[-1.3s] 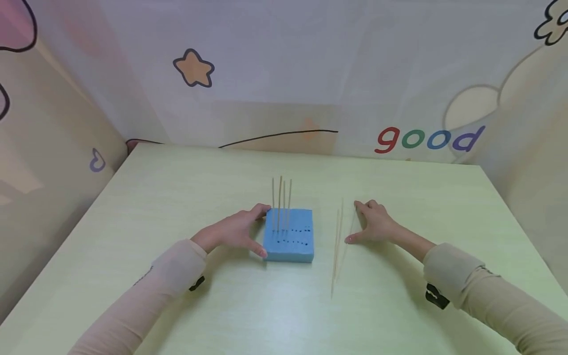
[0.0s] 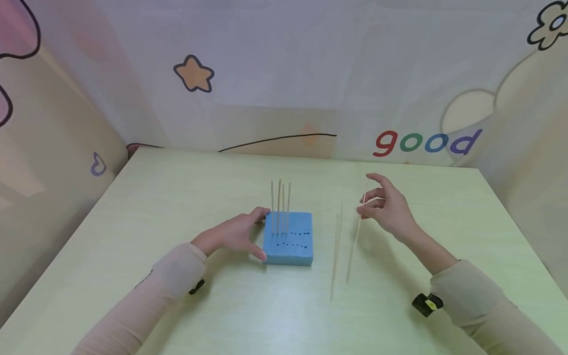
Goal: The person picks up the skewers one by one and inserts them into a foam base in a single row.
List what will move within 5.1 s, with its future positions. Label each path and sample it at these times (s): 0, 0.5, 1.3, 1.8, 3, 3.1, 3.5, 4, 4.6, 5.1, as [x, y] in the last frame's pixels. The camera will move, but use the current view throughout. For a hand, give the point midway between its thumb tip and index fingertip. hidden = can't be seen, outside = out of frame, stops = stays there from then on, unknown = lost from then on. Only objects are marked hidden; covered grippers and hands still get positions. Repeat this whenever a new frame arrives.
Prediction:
thin wooden skewer: [356, 239] [349, 202] [323, 192] [307, 193] [295, 203] stops
right hand: [358, 190] [351, 174] [325, 173] [308, 174] [295, 187] [295, 189] [298, 189] [322, 189] [336, 195] [340, 206]

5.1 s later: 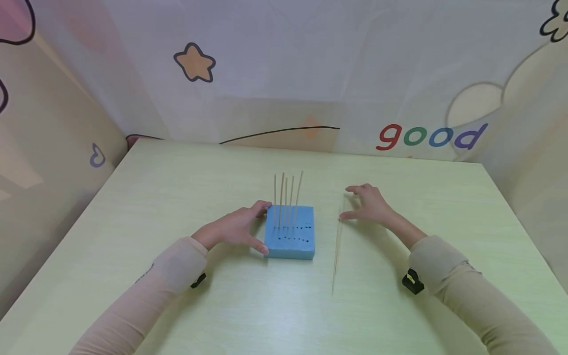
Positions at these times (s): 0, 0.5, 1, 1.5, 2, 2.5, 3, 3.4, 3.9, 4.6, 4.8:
thin wooden skewer: [340, 234] [341, 232] [342, 233] [343, 232] [344, 235] [347, 230] [349, 223] [352, 201] [342, 191] [317, 191] [311, 194]
right hand: [342, 201] [342, 205] [343, 203] [344, 204] [344, 205] [351, 197] [359, 175] [359, 162] [346, 164] [322, 170] [315, 173]

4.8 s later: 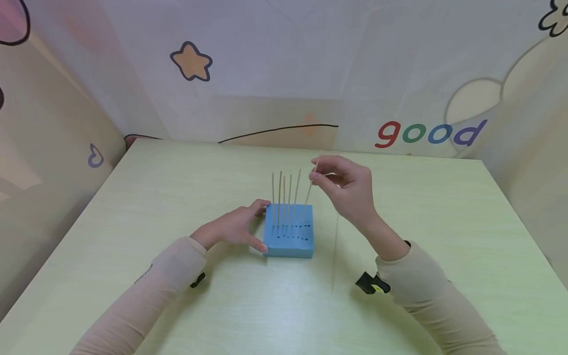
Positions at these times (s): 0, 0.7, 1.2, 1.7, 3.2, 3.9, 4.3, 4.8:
thin wooden skewer: [335, 248] [335, 248] [335, 248] [335, 248] [335, 248] [335, 244] [344, 239] [347, 214]
right hand: [313, 172] [302, 184] [320, 184] [346, 188] [334, 217] [335, 212] [341, 196] [350, 175]

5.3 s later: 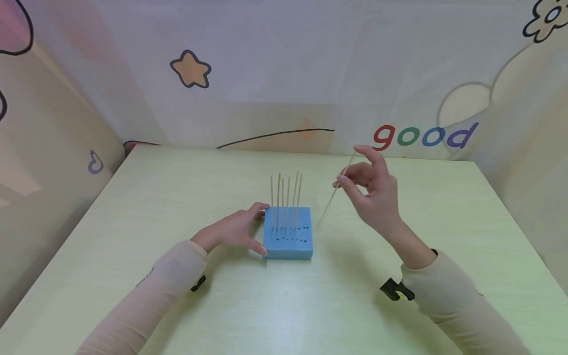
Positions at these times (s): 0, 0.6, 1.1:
thin wooden skewer: [335, 189] [313, 191] [305, 198]
right hand: [344, 164] [319, 172] [307, 183]

